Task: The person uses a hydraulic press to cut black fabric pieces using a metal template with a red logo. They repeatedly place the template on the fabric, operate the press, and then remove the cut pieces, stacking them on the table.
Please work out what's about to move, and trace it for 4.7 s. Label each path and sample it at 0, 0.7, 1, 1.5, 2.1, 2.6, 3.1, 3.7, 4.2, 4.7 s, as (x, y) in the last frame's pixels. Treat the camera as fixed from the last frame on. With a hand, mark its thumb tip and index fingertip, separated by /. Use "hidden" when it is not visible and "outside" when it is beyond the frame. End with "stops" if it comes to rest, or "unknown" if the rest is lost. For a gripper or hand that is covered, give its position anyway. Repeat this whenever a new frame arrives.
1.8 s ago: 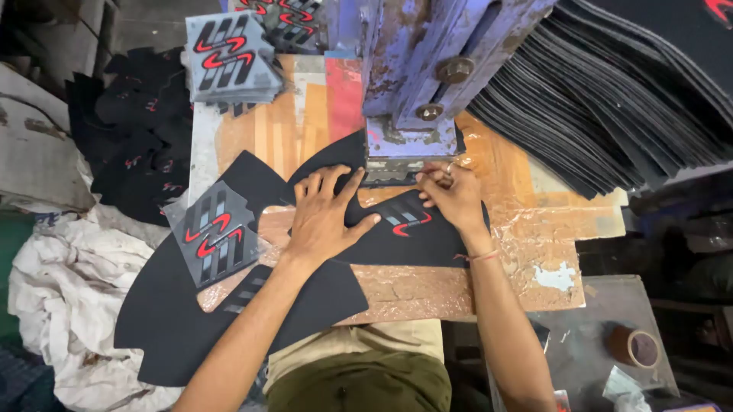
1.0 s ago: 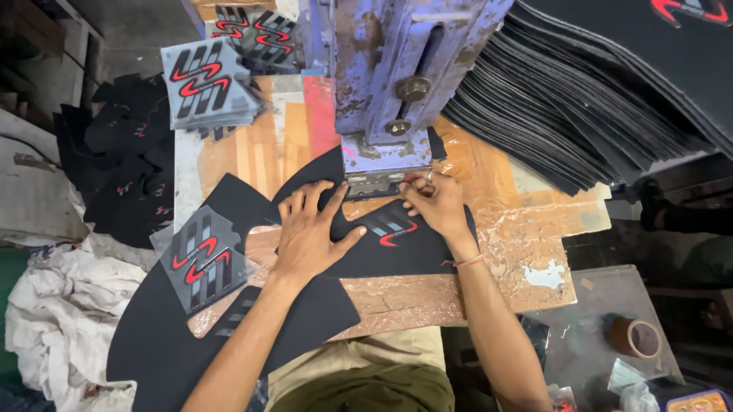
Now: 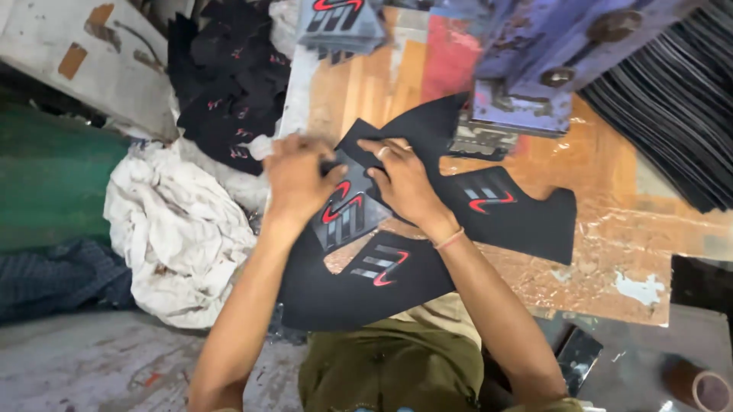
black fabric shoe upper: (332, 280) (337, 240) (210, 251) hidden hidden hidden hidden hidden hidden hidden
black fabric shoe upper: (464, 200) (464, 200) (464, 200) (464, 200) (436, 188) (381, 229) (324, 250) (265, 256) stops
black fabric shoe upper: outside outside outside outside outside outside outside (436, 253) (434, 197) (421, 196)
clear sheet with red logo: (344, 206) (451, 272) (586, 226) (573, 215) (604, 238) (648, 271) (648, 271) (648, 271) (648, 271) (670, 299)
clear sheet with red logo: hidden hidden hidden hidden hidden (398, 149) (299, 187) (296, 181) stops
left hand: (340, 178)/(326, 159) (400, 275)/(395, 215) (171, 260)/(160, 245) (337, 215)/(340, 189) (429, 115)/(416, 67) (379, 149)/(364, 125) (347, 209)/(322, 154) (442, 221)/(422, 150) (447, 155)/(413, 102) (431, 192)/(436, 150)
right hand: (372, 171)/(361, 140) (483, 287)/(482, 277) (623, 238)/(640, 217) (608, 230)/(622, 218) (579, 225)/(593, 212) outside outside (512, 240)/(531, 206) (523, 160)/(543, 135) (639, 312)/(648, 318)

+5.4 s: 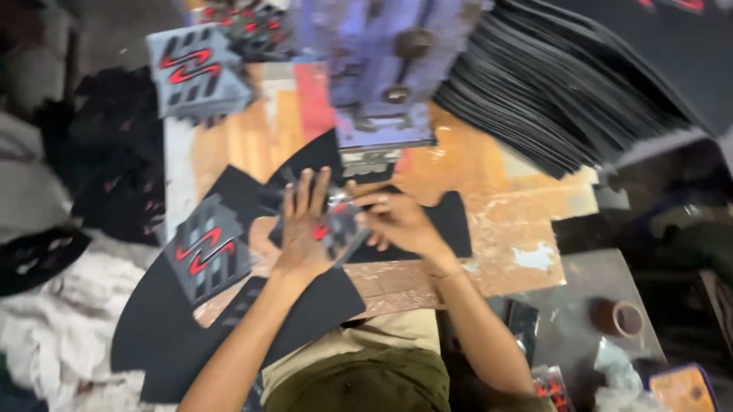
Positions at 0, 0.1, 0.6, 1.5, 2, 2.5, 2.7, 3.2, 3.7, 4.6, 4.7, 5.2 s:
black fabric shoe upper: (183, 338) (183, 338) (183, 338) (183, 338) (183, 338) (237, 351) (298, 321) (273, 318) (303, 311) hidden hidden hidden
black fabric shoe upper: (355, 235) (361, 244) (363, 237) (363, 237) (366, 232) (378, 223) (378, 223) (378, 223) (378, 223) (299, 236) (303, 233) (342, 218)
clear sheet with red logo: (338, 223) (336, 214) (357, 164) (360, 171) (200, 257) stops
clear sheet with red logo: (208, 248) (208, 248) (208, 248) (208, 248) (208, 248) (212, 320) (294, 251) (233, 362) (453, 230) (488, 232) (492, 226) (528, 233)
left hand: (352, 231)/(350, 194) (356, 230)/(344, 192) (361, 224)/(340, 186) (362, 222)/(339, 177) (346, 225)/(325, 178) (189, 295)/(163, 270) (272, 241)/(257, 223) (246, 396)/(248, 392) (291, 306)/(267, 242) (297, 266)/(284, 240) (296, 259)/(279, 230) (335, 138)/(317, 133)
right hand: (361, 217)/(354, 206) (374, 207)/(369, 195) (399, 177)/(402, 167) (396, 179)/(399, 162) (399, 185)/(401, 171) (405, 279)/(404, 266) (332, 240)/(325, 212) (318, 225)/(303, 197) (477, 249)/(485, 227) (513, 225)/(511, 200) (514, 219)/(517, 191) (485, 221)/(490, 228)

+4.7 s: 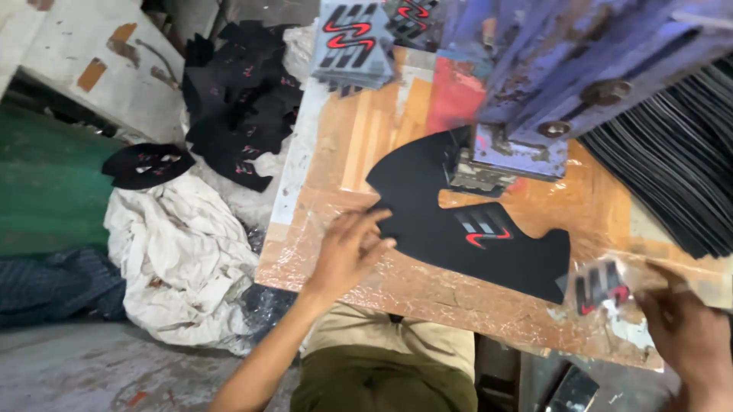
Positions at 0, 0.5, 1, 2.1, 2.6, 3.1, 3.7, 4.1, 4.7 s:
black fabric shoe upper: (441, 229) (462, 222) (337, 253) (290, 270) stops
black fabric shoe upper: outside outside outside (462, 301) (455, 228) (462, 232) (464, 257) (451, 246) (458, 249)
clear sheet with red logo: (605, 288) (663, 320) (660, 325) (660, 325) (660, 325) (650, 314) (443, 226) (484, 183) (487, 189)
left hand: (395, 242)/(389, 209) (471, 136)/(452, 125) (314, 189)/(292, 180) (443, 273)/(440, 195) (458, 186)/(441, 126) (463, 204)/(459, 168) (448, 231)/(466, 190) (464, 235)/(467, 192) (463, 226)/(460, 177)
right hand: (638, 293)/(655, 263) (610, 284)/(612, 293) outside (514, 325)/(531, 297) (517, 205)/(540, 180) (594, 299)/(675, 299) (484, 246)/(478, 222) (517, 186)/(521, 183) (518, 199)/(522, 188)

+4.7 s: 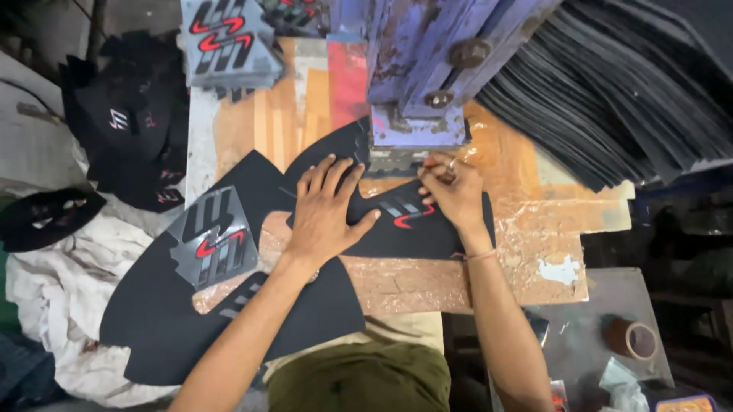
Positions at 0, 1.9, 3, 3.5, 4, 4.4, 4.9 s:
black fabric shoe upper: (183, 326) (308, 232) (164, 302) (29, 178) hidden hidden hidden
black fabric shoe upper: (378, 235) (364, 216) (364, 216) (358, 217) (355, 213) (359, 214) (382, 209)
clear sheet with red logo: hidden hidden (218, 37) (218, 37) (215, 17) (212, 33) (452, 234)
left hand: (376, 212)/(359, 165) (249, 231)/(252, 207) (110, 277)/(100, 257) (222, 113)/(174, 66) (214, 58)/(215, 54) (186, 43)/(192, 36) (376, 218)/(371, 187)
right hand: (422, 171)/(425, 159) (364, 296)/(355, 259) (365, 368)/(353, 348) (449, 250)/(453, 242) (449, 249)/(454, 247) (447, 249)/(449, 241) (481, 256)/(478, 241)

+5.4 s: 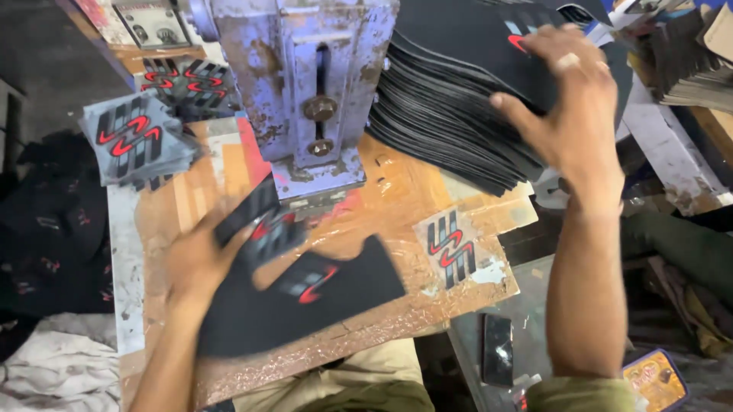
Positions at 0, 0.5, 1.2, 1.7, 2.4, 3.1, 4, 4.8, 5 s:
black fabric shoe upper: (263, 303) (187, 369) (128, 397) (128, 397) (128, 397) (128, 397) (128, 397) (184, 247) (195, 254)
black fabric shoe upper: (498, 46) (671, 105) (305, 283) (306, 267) (323, 268) (323, 272) (320, 271) (285, 253) (293, 254)
clear sheet with red logo: (273, 232) (151, 309) stops
clear sheet with red logo: (452, 248) (452, 248) (452, 248) (452, 248) (308, 263) (319, 212) (320, 214) hidden hidden
left hand: (247, 235)/(219, 219) (197, 309)/(161, 267) (307, 244)/(267, 194) (304, 222)/(266, 183) (306, 268)/(300, 224) (315, 256)/(284, 210) (315, 255)/(286, 209) (223, 310)/(217, 265) unknown
right hand: (506, 100)/(542, 50) (593, 147)/(574, 119) (353, 240)/(356, 198) (368, 213)/(380, 193) (365, 279)/(353, 265) (347, 205)/(350, 198) (346, 202)/(348, 197) (381, 268)/(383, 265) (386, 272)/(387, 269)

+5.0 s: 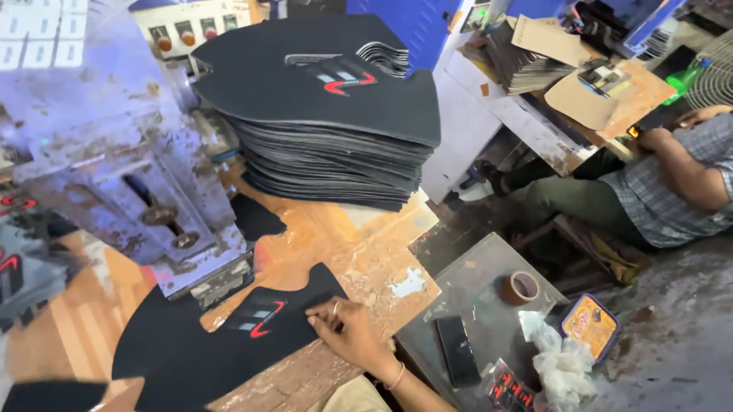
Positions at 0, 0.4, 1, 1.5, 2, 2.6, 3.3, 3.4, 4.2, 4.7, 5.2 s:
black fabric shoe upper: (74, 398) (122, 411) outside outside outside hidden hidden hidden hidden hidden hidden
black fabric shoe upper: (206, 343) (211, 353) (211, 353) (211, 353) (201, 358) (208, 350) (205, 354) (205, 352) outside outside outside
black fabric shoe upper: (315, 80) (315, 80) (315, 80) (315, 80) (315, 80) (315, 80) (315, 80) (315, 80) (306, 88) (329, 214) (238, 396)
clear sheet with red logo: hidden hidden hidden outside outside outside outside (32, 378) (331, 300) stops
right hand: (313, 321)/(313, 317) outside/(228, 377) outside (328, 381)/(318, 375) (319, 321)/(321, 311) (317, 322)/(318, 314) (312, 340)/(311, 326) (312, 349)/(306, 326) (336, 115)/(333, 91) (369, 276)/(348, 271) (290, 327)/(279, 283)

